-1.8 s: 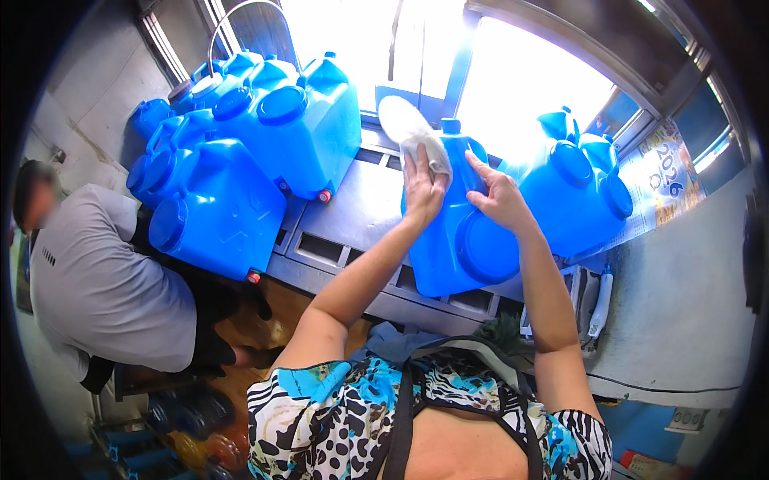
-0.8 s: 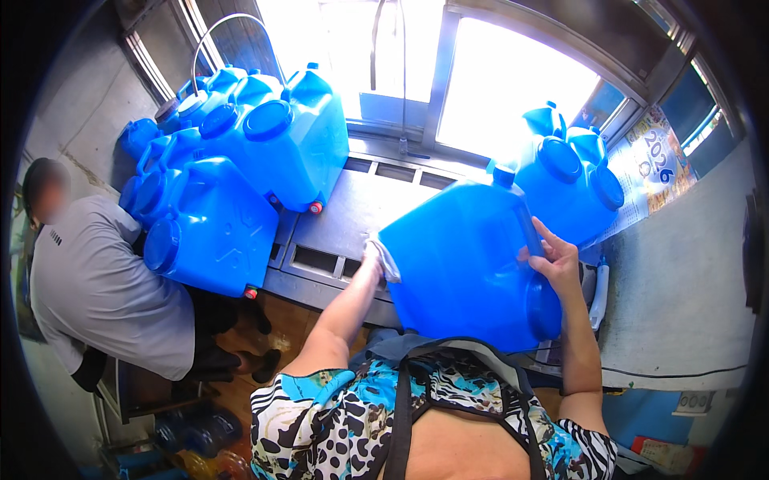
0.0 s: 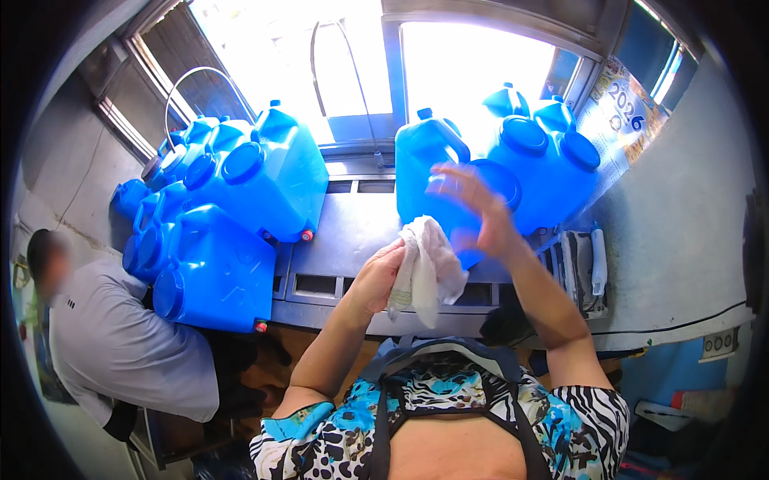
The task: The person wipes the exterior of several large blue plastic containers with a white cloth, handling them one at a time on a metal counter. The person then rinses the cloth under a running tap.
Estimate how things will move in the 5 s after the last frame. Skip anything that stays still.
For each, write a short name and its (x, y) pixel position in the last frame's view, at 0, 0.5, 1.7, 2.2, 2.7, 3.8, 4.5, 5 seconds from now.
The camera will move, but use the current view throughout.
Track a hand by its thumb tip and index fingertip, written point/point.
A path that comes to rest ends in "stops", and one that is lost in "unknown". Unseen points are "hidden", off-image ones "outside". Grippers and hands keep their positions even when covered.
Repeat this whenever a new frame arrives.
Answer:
white cloth: (427, 266) (529, 200) (482, 207) (450, 236) (481, 279) (476, 293) (409, 203) (339, 247)
large blue plastic container: (442, 180) (449, 195) (436, 215) (416, 212) (446, 161) stops
large blue plastic container: (276, 174) (276, 174) (276, 174) (276, 174) (276, 174) (278, 171) (334, 217) (367, 224)
left hand: (408, 246)/(431, 243) (475, 241)/(435, 175) (420, 272)/(374, 182) (404, 300)/(371, 217) (447, 197)/(424, 131) (278, 178)/(216, 174) (353, 256)/(260, 254) (383, 283)/(295, 277)
right hand: (448, 226)/(444, 182) (524, 182)/(515, 157) (489, 188)/(490, 180) (445, 212)/(439, 220) (495, 250)/(473, 250) (479, 277)/(464, 270) (414, 219)/(401, 204) (321, 240)/(312, 227)

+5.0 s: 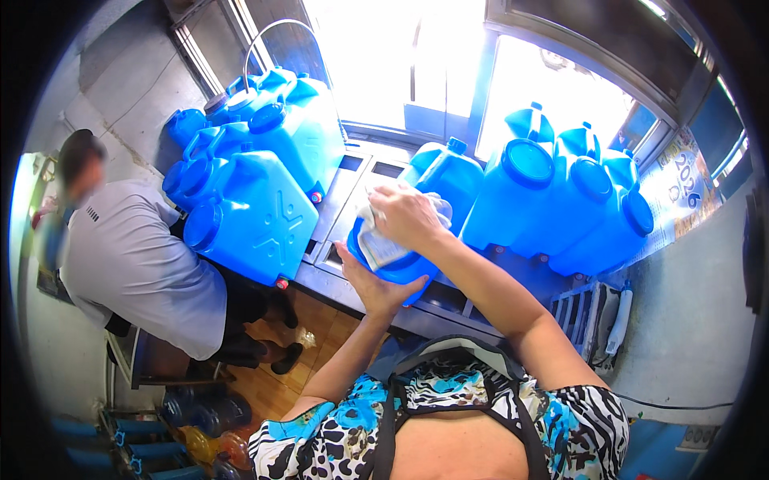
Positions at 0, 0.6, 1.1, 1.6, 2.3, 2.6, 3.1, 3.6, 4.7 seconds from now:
white cloth: (390, 230) (429, 217) (444, 168) (442, 183) (421, 294) (454, 176) (395, 284) (342, 221) (378, 192)
large blue plastic container: (421, 216) (406, 223) (405, 226) (394, 245) (396, 232) (406, 198) (404, 188) (404, 199) (437, 229)
left hand: (422, 277)/(339, 246) (402, 277)/(332, 224) (401, 280)/(336, 224) (376, 303)/(315, 240) (382, 289)/(315, 235) (413, 245)/(341, 206) (375, 268)/(402, 269) (320, 206)/(327, 185) (384, 203)/(382, 189)
right hand: (376, 218)/(371, 203) (425, 209)/(421, 205) (436, 170)/(437, 163) (443, 170)/(451, 170) (427, 264)/(411, 265) (441, 195)/(431, 196) (403, 308)/(391, 288) (396, 146)/(421, 128) (438, 204)/(423, 156)

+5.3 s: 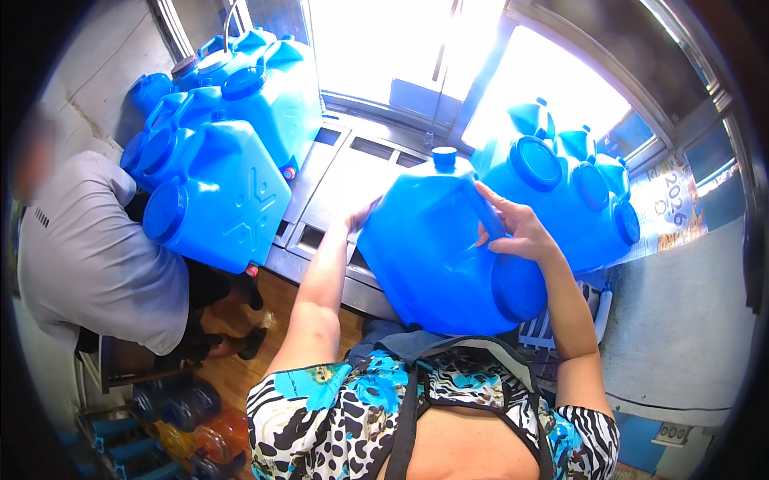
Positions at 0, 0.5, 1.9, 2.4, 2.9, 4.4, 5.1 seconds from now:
white cloth: (361, 221) (385, 210) (442, 188) (380, 249) (468, 238) (454, 154) (591, 279)
large blue plastic container: (447, 250) (437, 215) (433, 206) (417, 185) (399, 221) (381, 227) (490, 269)
left hand: (383, 191)/(392, 200) (377, 191)/(397, 189) (405, 168)/(441, 154) (423, 211)/(387, 147) (330, 252)/(360, 175) (324, 274)/(290, 184) (435, 312)/(432, 228)
right hand: (494, 245)/(476, 185) (441, 191)/(455, 140) (439, 207)/(438, 166) (376, 275)/(367, 265) (482, 235)/(475, 225) (449, 153)/(444, 157) (613, 276)/(605, 253)

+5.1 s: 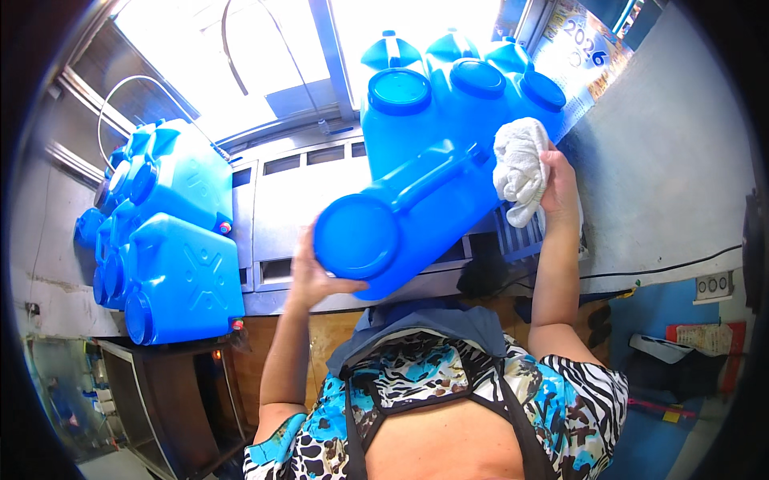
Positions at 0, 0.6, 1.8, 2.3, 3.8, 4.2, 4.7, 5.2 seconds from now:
white cloth: (520, 168) (512, 160) (150, 274) (167, 309) (283, 210) (259, 175) (270, 170) (290, 141)
large blue plastic container: (408, 216) (472, 198) (459, 197) stops
large blue plastic container: (184, 280) (184, 280) (179, 284) (180, 267) (208, 223) (203, 229) (196, 247) (197, 249)
left hand: (366, 285)/(325, 211) (454, 279)/(433, 213) (153, 340)/(161, 315) (191, 326)/(200, 300) (233, 256)/(209, 213) (231, 269)/(204, 229) (238, 288)/(210, 247) (224, 303)/(200, 259)
right hand: (542, 152)/(522, 133) (513, 159)/(505, 129) (159, 279)/(139, 265) (202, 341)/(157, 321) (292, 217)/(284, 207) (251, 186)/(258, 185) (249, 141)/(258, 132) (285, 136)/(280, 146)

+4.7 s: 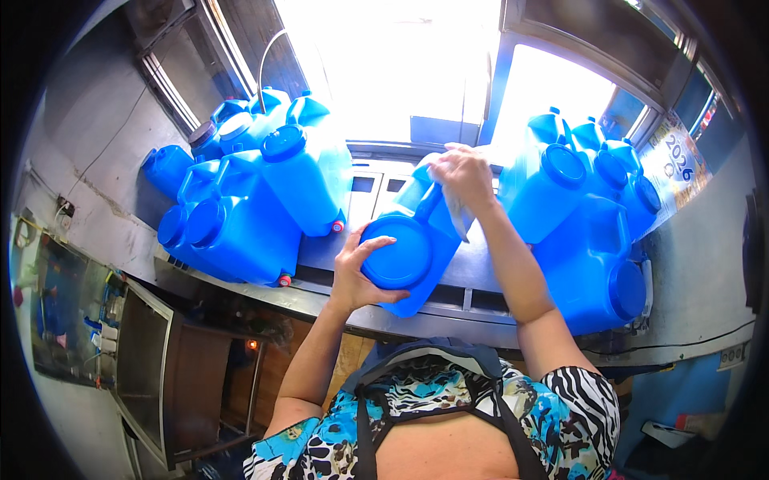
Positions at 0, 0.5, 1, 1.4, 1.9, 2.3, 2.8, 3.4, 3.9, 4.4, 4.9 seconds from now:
white cloth: (454, 192) (461, 172) (449, 265) (449, 237) (451, 218) (389, 239) (402, 282) (401, 236) (411, 225) (374, 248) (409, 282)
large blue plastic container: (415, 236) (414, 240) (412, 227) (412, 217) (415, 215) (424, 218) (420, 208) (416, 224) (432, 240) (452, 249) (444, 247)
left hand: (403, 292)/(390, 241) (379, 303)/(371, 249) (398, 294)/(377, 242) (407, 265)/(383, 220) (423, 241)/(387, 202) (366, 212)/(352, 191) (397, 246)/(405, 237) (412, 208)/(414, 200) (399, 171)/(398, 161) (381, 212)/(388, 211) (396, 257)/(418, 253)
right hand: (445, 157)/(451, 153) (461, 166)/(447, 172) (457, 241)/(449, 243) (454, 211)/(439, 216) (459, 204)/(456, 194) (412, 176)/(405, 156) (415, 176)/(422, 148) (425, 193)/(422, 173) (469, 239)/(466, 198) (507, 264)/(510, 223) (495, 256)/(497, 217)

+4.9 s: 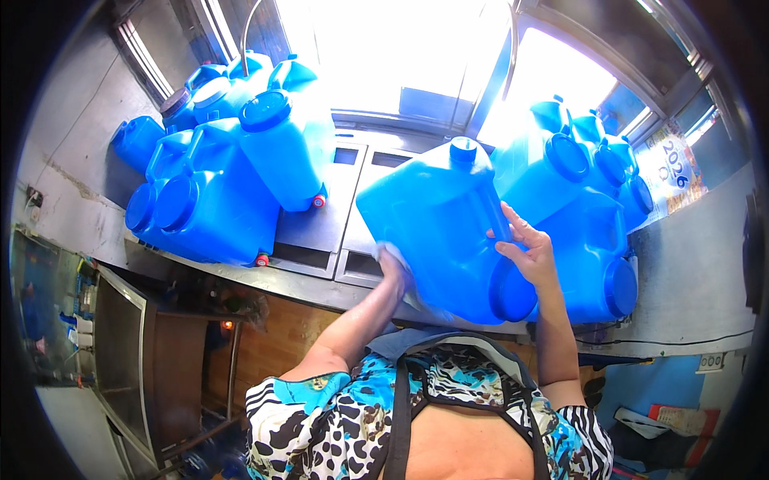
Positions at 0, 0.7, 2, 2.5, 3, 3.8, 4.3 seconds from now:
white cloth: (395, 264) (443, 190) (560, 211) (570, 243) (552, 223) (501, 227) (312, 122)
large blue plastic container: (445, 234) (475, 249) (557, 289) (546, 255) (547, 251) (531, 256) (531, 256)
left hand: (383, 237)/(405, 234) (472, 151)/(462, 140) (555, 222)/(556, 160) (525, 324)/(527, 237) (526, 323)/(528, 240) (471, 290)/(475, 242) (334, 246)/(323, 226)
right hand: (497, 246)/(502, 205) (494, 253)/(507, 213) (584, 230)/(604, 181) (576, 261)/(578, 235) (550, 219)/(561, 209) (506, 217)/(485, 210) (308, 121)/(290, 99)

